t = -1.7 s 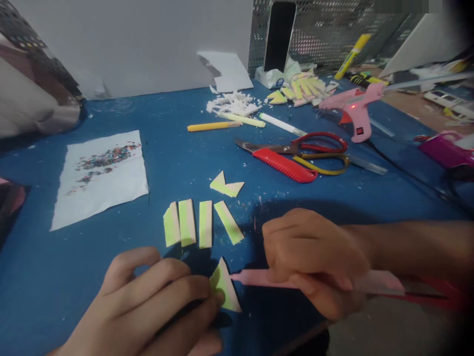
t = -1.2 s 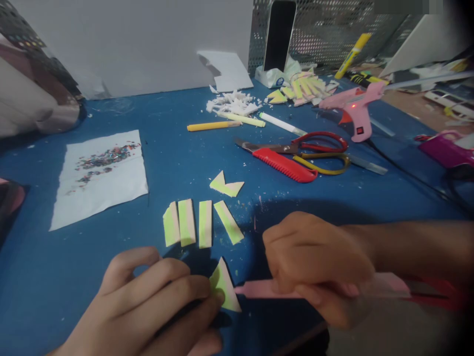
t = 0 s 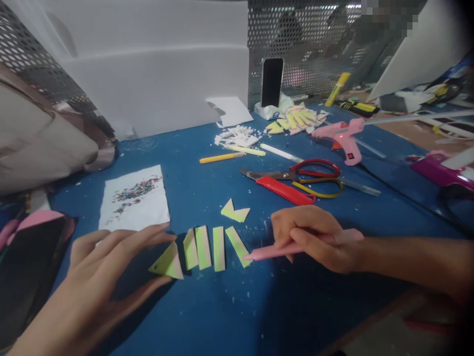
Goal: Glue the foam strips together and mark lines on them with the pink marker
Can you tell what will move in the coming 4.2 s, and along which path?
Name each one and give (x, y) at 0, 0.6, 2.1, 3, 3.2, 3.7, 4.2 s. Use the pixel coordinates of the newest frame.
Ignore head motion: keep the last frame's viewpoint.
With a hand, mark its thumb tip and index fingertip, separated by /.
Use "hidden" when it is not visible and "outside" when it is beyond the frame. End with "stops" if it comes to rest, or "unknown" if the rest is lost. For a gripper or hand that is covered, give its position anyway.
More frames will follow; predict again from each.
pink marker: (305, 245) (296, 225) (275, 194) (299, 298) (321, 232) (246, 302) (234, 324)
right hand: (287, 233)/(285, 252) (279, 214)/(275, 222) (282, 201)/(267, 200) unknown

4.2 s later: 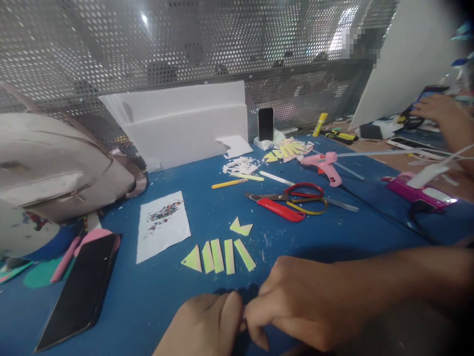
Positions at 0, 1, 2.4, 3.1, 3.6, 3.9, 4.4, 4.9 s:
pink marker: (244, 318) (223, 191) stops
left hand: (252, 335)/(242, 344) (213, 169)/(210, 162) (221, 158)/(219, 153) (215, 159)/(213, 153) (215, 158)/(213, 153) (220, 149)/(218, 147) (207, 171)/(208, 168) (190, 198)/(191, 193)
right hand: (282, 328)/(270, 353) (225, 178)/(223, 171) unknown

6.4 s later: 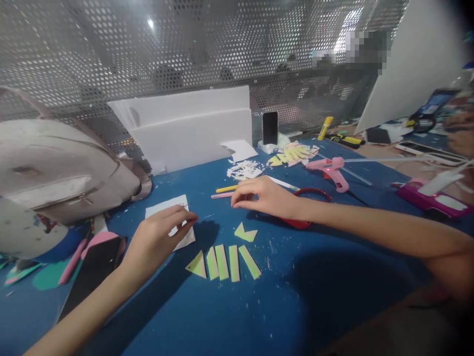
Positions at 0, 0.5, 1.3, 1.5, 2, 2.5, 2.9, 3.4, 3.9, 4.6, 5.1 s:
red and yellow scissors: (305, 198) (305, 198) (305, 198) (305, 198) (305, 198) (305, 198) (300, 204) (300, 186) (262, 202) (295, 193) (288, 206)
left hand: (194, 221)/(198, 221) (182, 241)/(187, 239) (204, 211)/(199, 222) (222, 215)/(221, 218) (224, 207)/(222, 202) (217, 205)/(215, 202) (204, 201)/(206, 197) (203, 201)/(203, 197) (212, 203)/(211, 198) (184, 212)/(190, 209) (179, 244)/(186, 245)
right hand: (235, 207)/(235, 210) (250, 218)/(249, 222) (232, 209)/(230, 211) (229, 203)/(227, 204) (229, 204)/(228, 205) (277, 184)/(277, 187) (310, 208)/(312, 205) (305, 191)/(310, 186) (257, 207)/(269, 190) (292, 197)/(312, 199) (284, 226)/(275, 206)

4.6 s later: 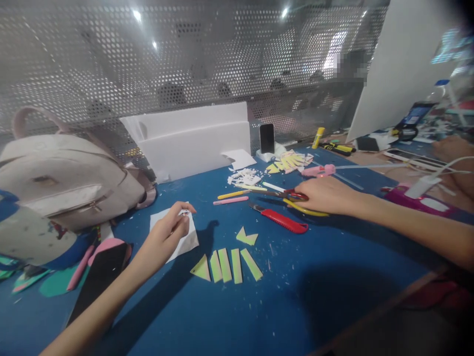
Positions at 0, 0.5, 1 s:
red and yellow scissors: (292, 198) (285, 209) (291, 210)
left hand: (190, 217)/(195, 214) (185, 247)/(191, 249) (204, 278)/(201, 250)
right hand: (289, 202)/(308, 203) (282, 228)/(273, 210) (248, 293)/(228, 243)

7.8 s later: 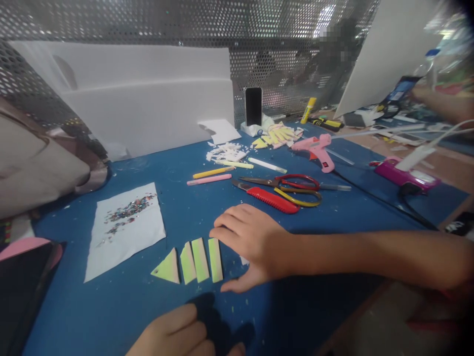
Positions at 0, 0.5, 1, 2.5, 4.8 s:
green and white foam strip: (216, 260) (236, 246) (237, 260) (224, 251) (224, 251)
green and white foam strip: (244, 259) (244, 259) hidden hidden (236, 240)
right hand: (221, 292)/(214, 239) (246, 263)/(233, 233) (243, 273)/(243, 249) (212, 275)/(199, 240) (237, 261)/(233, 226)

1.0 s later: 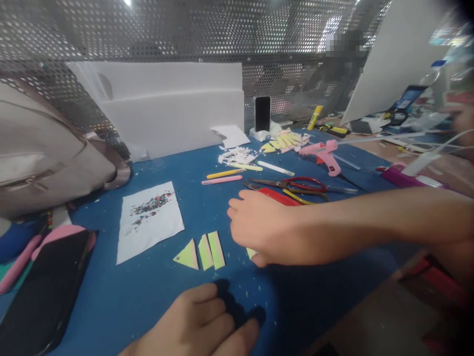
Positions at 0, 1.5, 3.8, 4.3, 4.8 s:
green and white foam strip: (250, 251) (237, 244) (237, 244) (237, 244) hidden
right hand: (255, 263)/(256, 241) (228, 263)/(215, 232) (251, 252)/(246, 221) (268, 241)/(261, 217) (212, 278)/(206, 234)

